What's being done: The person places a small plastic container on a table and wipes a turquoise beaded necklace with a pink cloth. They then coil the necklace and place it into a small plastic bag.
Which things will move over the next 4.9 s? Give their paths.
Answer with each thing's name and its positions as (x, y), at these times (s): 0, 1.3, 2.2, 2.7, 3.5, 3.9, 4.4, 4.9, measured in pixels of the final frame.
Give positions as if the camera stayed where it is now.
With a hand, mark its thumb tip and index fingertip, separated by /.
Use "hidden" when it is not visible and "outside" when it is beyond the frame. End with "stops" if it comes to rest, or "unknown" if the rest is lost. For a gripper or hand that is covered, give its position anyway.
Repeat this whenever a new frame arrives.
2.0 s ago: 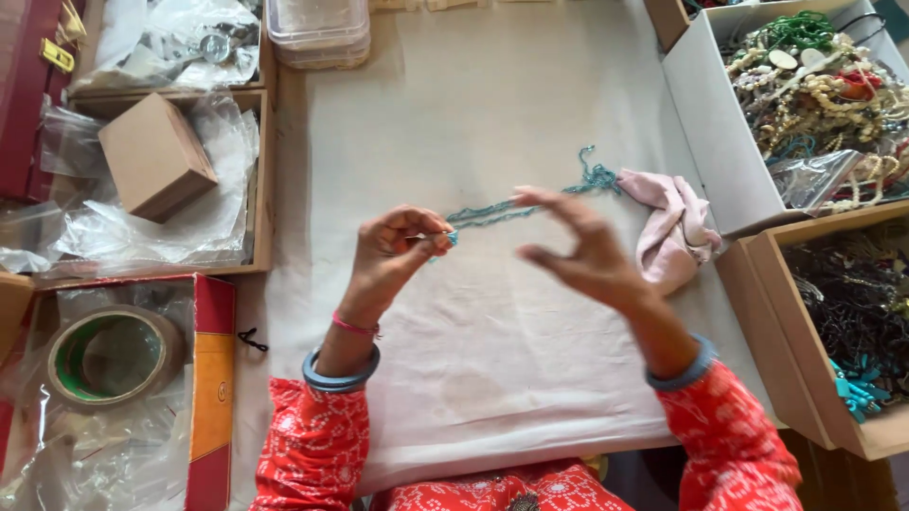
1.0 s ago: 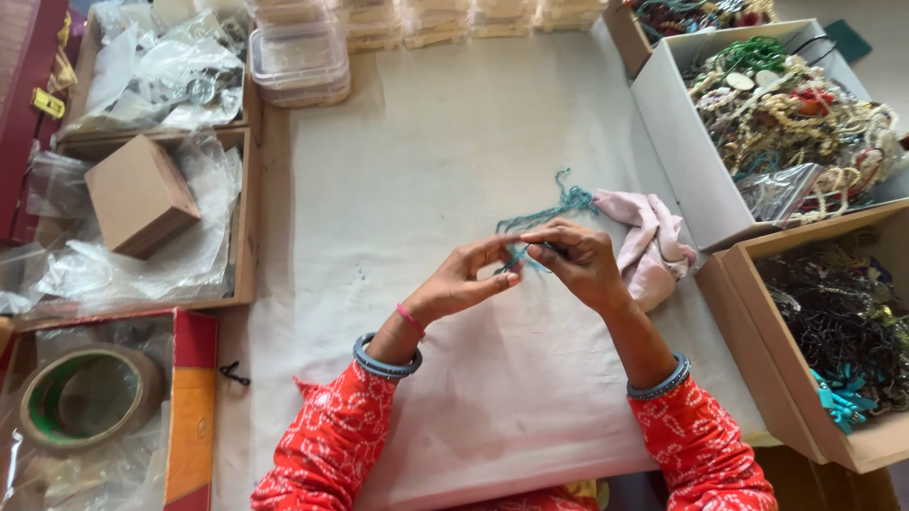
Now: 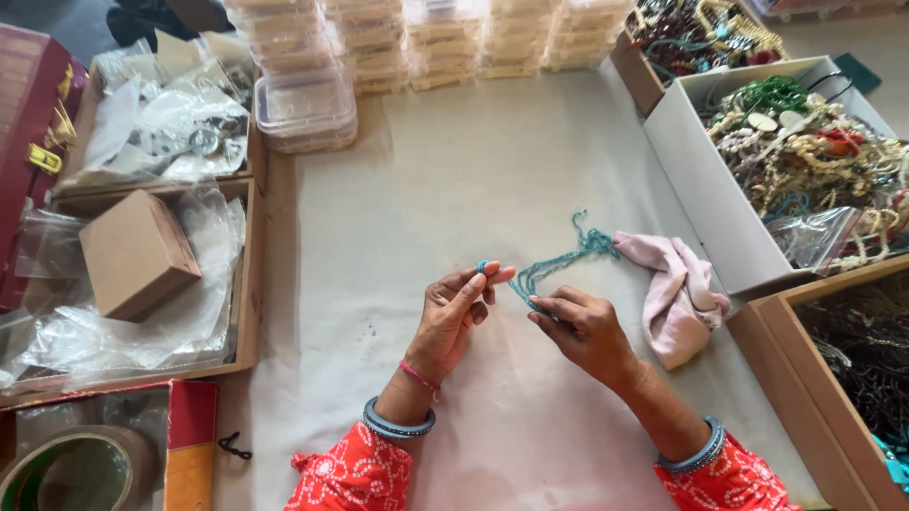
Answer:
turquoise beaded necklace: (547, 264) (545, 265) (480, 268) (497, 274) (521, 304) (496, 257) (519, 305) (509, 283)
left hand: (480, 277)/(496, 267) (508, 297)/(520, 285) (464, 274)/(484, 257) (491, 282)/(502, 261) (509, 308)/(522, 318) (479, 277)/(497, 240) (530, 321)/(527, 312) (478, 277)/(518, 279)
right hand: (535, 316)/(535, 298) (524, 324)/(521, 309) (526, 308)/(522, 287) (521, 320)/(519, 304) (536, 308)/(532, 289) (527, 308)/(521, 284) (531, 309)/(528, 291) (539, 293)/(536, 277)

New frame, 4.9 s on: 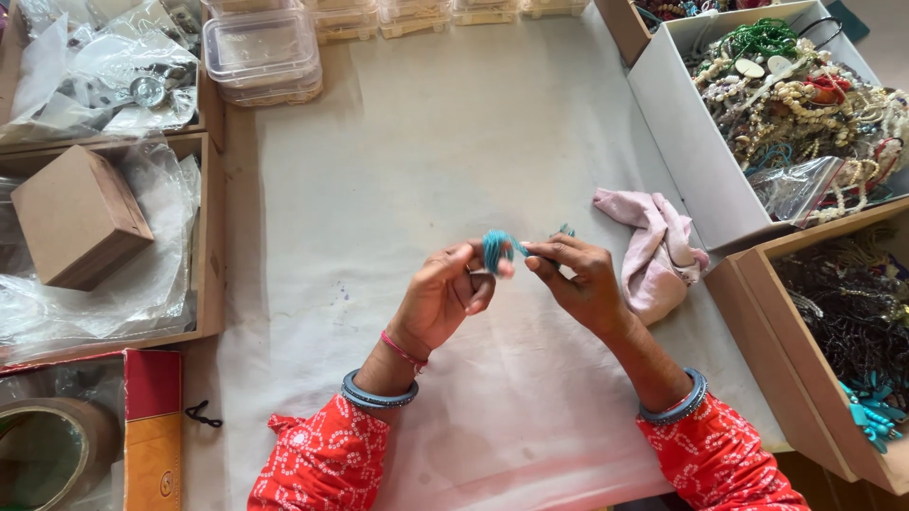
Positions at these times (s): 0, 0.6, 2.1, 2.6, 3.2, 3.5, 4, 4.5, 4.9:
left hand: (462, 244)/(506, 245) (499, 267)/(511, 236) (470, 246)/(481, 247) (479, 254)/(491, 234) (515, 281)/(504, 260) (507, 280)/(508, 270) (508, 279)/(505, 263) (506, 281)/(504, 262) (504, 266)/(502, 252)
right hand: (527, 260)/(524, 243) (516, 274)/(510, 261) (522, 259)/(522, 244) (511, 280)/(502, 257) (513, 272)/(516, 251) (523, 280)/(514, 227) (513, 281)/(498, 251) (519, 279)/(492, 250) (516, 265)/(499, 243)

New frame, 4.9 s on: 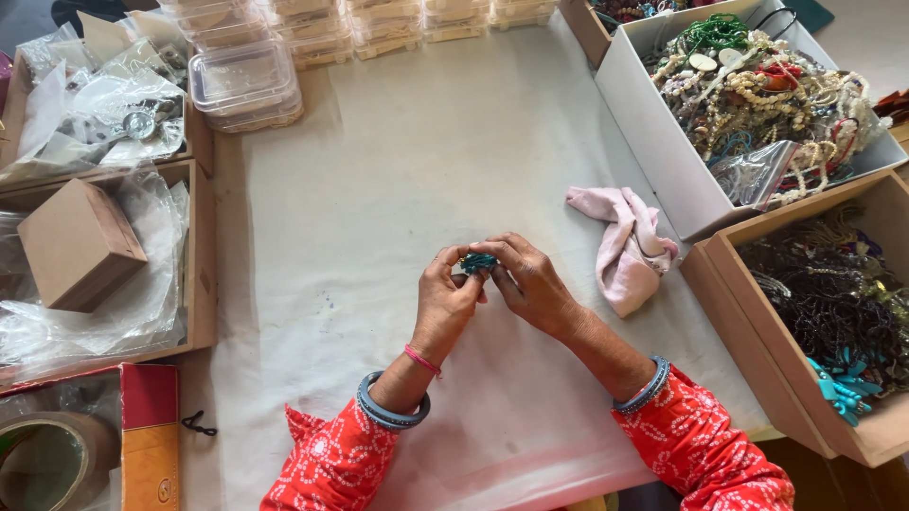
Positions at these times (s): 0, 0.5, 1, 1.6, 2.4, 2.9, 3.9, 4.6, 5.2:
turquoise beaded necklace: (477, 263) (481, 255) (471, 243) stops
small clear plastic bag: hidden hidden hidden hidden hidden hidden outside (448, 276) (466, 285)
left hand: (484, 268)/(482, 255) (480, 253)/(473, 242) (457, 234)/(451, 220) (475, 269)/(466, 239) (301, 487)/(273, 438) outside outside (428, 265)/(438, 267) (455, 278)/(457, 277)
right hand: (495, 266)/(475, 245) (494, 259)/(492, 239) (513, 246)/(508, 224) (505, 253)/(494, 223) (453, 281)/(460, 223) (468, 250)/(470, 214) (451, 259)/(452, 239) (471, 283)/(463, 281) (486, 276)/(480, 268)

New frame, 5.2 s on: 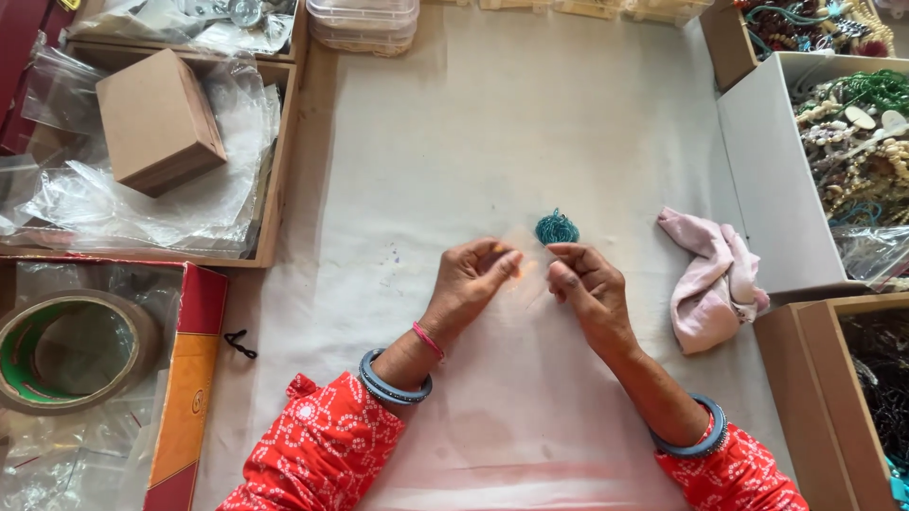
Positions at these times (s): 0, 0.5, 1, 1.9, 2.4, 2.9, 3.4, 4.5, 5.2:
small clear plastic bag: (528, 273) (517, 252) (539, 267) (532, 276) (529, 279) (535, 281) (531, 274) (542, 270) (534, 271)
left hand: (521, 262)/(520, 262) (504, 243)/(509, 245) (559, 306)/(547, 229) (555, 302)/(539, 237) (555, 301)/(540, 240) (559, 314)/(548, 243) (539, 283)/(522, 285) (558, 298)/(536, 236) (551, 297)/(535, 240)
right hand: (552, 269)/(546, 259) (543, 271)/(534, 270) (554, 269)/(554, 281) (560, 265)/(544, 277) (551, 280)/(538, 270) (549, 276)/(540, 268) (538, 283)/(541, 267) (564, 267)/(561, 255) (534, 287)/(527, 279)

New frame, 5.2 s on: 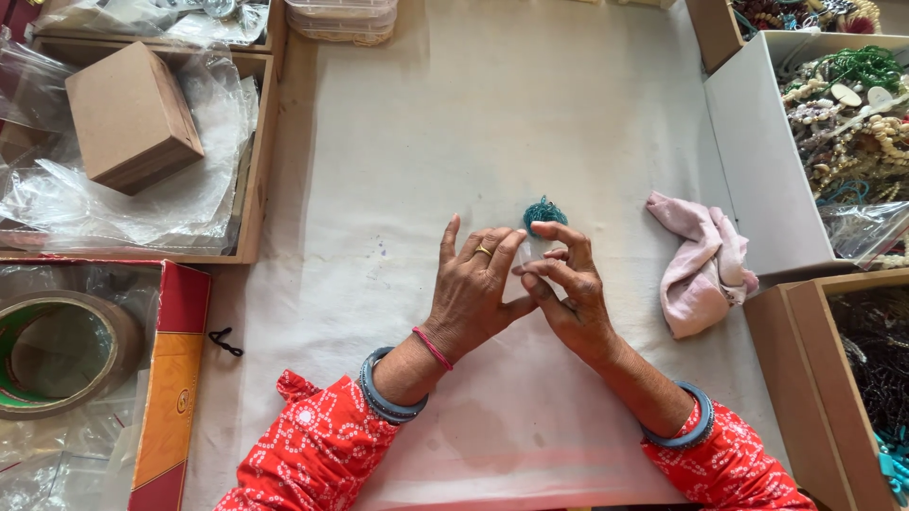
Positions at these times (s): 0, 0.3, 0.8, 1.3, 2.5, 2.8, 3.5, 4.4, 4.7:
turquoise beaded necklace: (544, 216) (544, 216) (544, 216) (544, 216) (544, 216) (542, 225) (542, 227) (578, 217) (610, 222)
small clear plastic bag: (521, 264) (520, 263) (517, 261) (521, 259) (496, 255) stops
left hand: (539, 290)/(522, 232) (538, 284)/(519, 230) (533, 284)/(507, 223) (538, 287)/(511, 217) (526, 268)/(486, 214) stops
right hand: (521, 281)/(514, 272) (520, 280)/(512, 273) (520, 278)/(516, 270) (516, 279)/(510, 273) (545, 217)/(527, 185) (543, 222)/(534, 208) (550, 222)/(557, 212) (575, 217)/(582, 203) (607, 218)/(619, 203)

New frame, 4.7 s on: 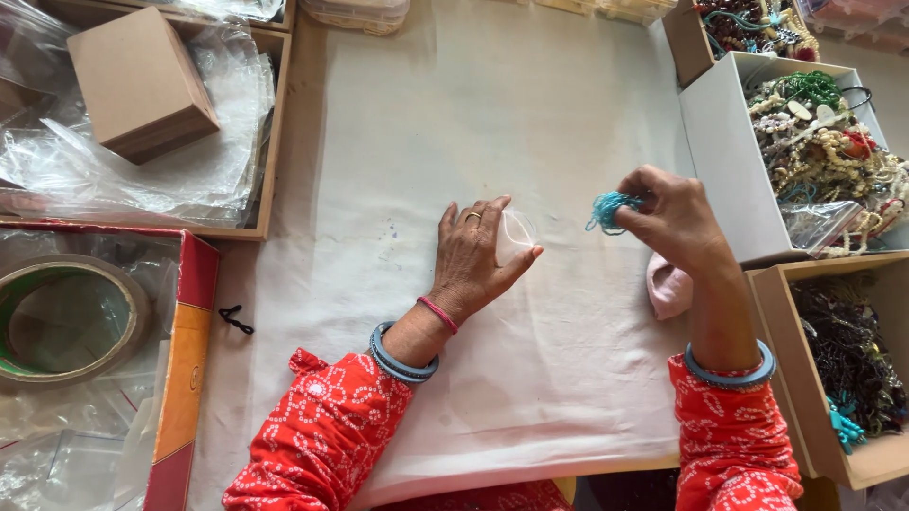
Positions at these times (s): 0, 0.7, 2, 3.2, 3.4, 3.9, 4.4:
turquoise beaded necklace: (611, 212) (561, 227) (556, 251) (538, 230) (534, 231) (534, 225) (530, 233)
left hand: (540, 251)/(504, 197) (540, 250)/(505, 197) (545, 268)/(522, 206) (548, 278)/(529, 203) (535, 264)/(521, 201) (541, 271)/(534, 203) (532, 253)/(523, 194)
right hand: (612, 207)/(621, 194) (569, 236)/(569, 215) (568, 254)/(563, 235) (543, 227)/(549, 213) (538, 230)/(545, 214) (539, 225)/(541, 209) (536, 241)/(528, 216)

